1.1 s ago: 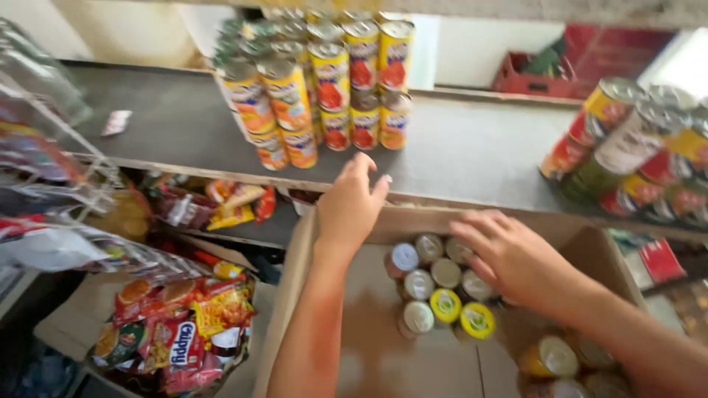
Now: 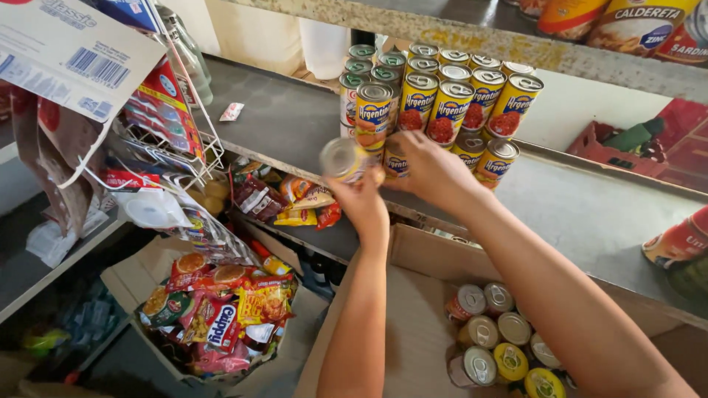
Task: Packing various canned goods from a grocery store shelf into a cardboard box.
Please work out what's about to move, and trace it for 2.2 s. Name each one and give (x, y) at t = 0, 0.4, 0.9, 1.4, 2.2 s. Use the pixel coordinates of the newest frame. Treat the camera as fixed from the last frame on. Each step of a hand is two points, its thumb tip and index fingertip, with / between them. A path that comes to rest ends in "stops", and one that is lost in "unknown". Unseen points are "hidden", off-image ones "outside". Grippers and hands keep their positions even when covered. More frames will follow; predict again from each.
tall yellow-orange Argentina can: (347, 161) (342, 174) (385, 172) (521, 216) (560, 236)
short yellow-orange Argentina can: (396, 160) (400, 169) (542, 247) outside outside
left hand: (370, 164)/(340, 154) (350, 171)/(323, 165) (393, 174)/(363, 160) (542, 229)/(511, 194) (579, 254)/(556, 215)
right hand: (387, 181)/(397, 140) (392, 158)/(427, 142) (542, 243)/(562, 206) outside (627, 364)/(650, 348)

